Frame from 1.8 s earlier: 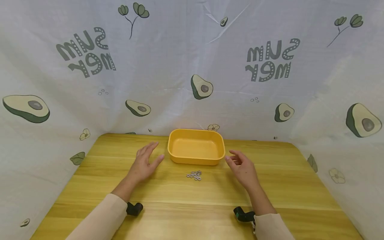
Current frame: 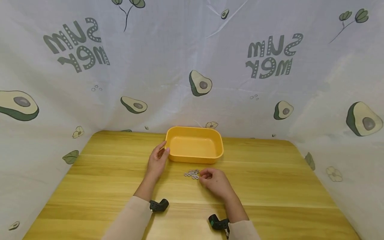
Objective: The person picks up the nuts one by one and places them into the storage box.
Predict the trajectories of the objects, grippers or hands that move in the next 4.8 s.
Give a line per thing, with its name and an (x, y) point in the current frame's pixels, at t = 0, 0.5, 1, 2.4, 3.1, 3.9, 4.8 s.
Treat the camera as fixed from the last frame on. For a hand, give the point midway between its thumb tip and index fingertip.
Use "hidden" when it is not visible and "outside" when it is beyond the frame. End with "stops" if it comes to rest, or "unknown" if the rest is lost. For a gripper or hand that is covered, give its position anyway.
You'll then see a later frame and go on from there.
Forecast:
small silver nut: hidden hidden (196, 177) (197, 154) (195, 142) (194, 148) (194, 148)
right hand: (206, 179) (203, 181) (203, 180) (205, 158) (202, 144) (201, 147) (202, 140)

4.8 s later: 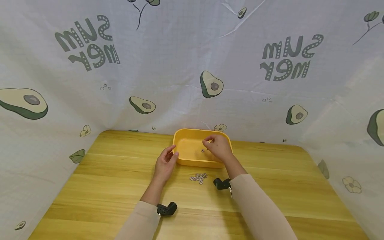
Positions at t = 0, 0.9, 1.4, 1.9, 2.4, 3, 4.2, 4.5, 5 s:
right hand: (211, 143) (211, 153) (213, 166) (213, 177) (212, 178) (212, 179) (212, 178) (214, 175) (215, 173)

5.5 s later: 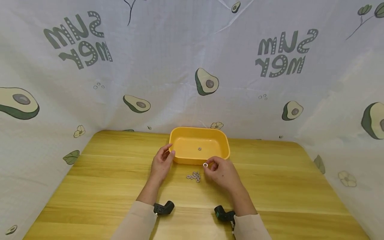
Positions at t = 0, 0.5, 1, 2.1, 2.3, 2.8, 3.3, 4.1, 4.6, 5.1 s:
larger silver nut: (205, 165) (207, 155) (206, 147) stops
right hand: (212, 168) (214, 158) (213, 150) (212, 150) (212, 147) (212, 144) (209, 163) (208, 179) (207, 180) (208, 184)

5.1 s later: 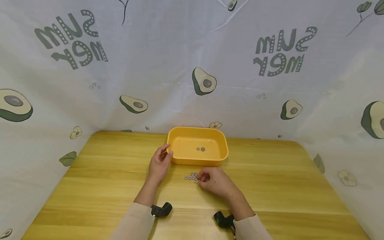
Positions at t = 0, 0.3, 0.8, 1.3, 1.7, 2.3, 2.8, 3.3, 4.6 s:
small silver nut: (196, 181) (196, 181) (196, 184) (197, 180) (198, 173) (200, 147) (194, 141) (191, 148) (192, 150)
right hand: (205, 184) (203, 185) (203, 188) (204, 185) (205, 178) (206, 150) (201, 144) (199, 149) (206, 161)

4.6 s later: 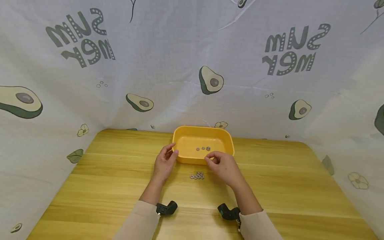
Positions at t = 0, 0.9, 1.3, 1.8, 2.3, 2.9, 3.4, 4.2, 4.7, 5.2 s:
small silver nut: (202, 177) (202, 177) (202, 177) (202, 177) (204, 174) (206, 167) (211, 158) (197, 147) (194, 150) (194, 150)
right hand: (212, 161) (211, 181) (211, 181) (210, 182) (212, 179) (214, 171) (218, 161) (204, 149) (201, 148) (204, 144)

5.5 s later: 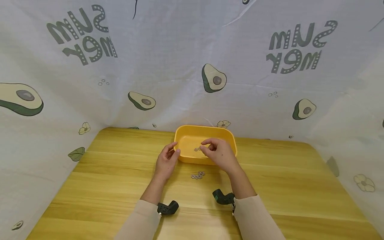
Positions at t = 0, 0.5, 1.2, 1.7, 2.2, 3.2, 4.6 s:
small silver nut: (203, 173) (203, 173) (203, 173) (203, 174) (202, 171) (205, 158) (200, 138)
right hand: (207, 148) (210, 173) (209, 176) (209, 177) (209, 175) (213, 162) (207, 140)

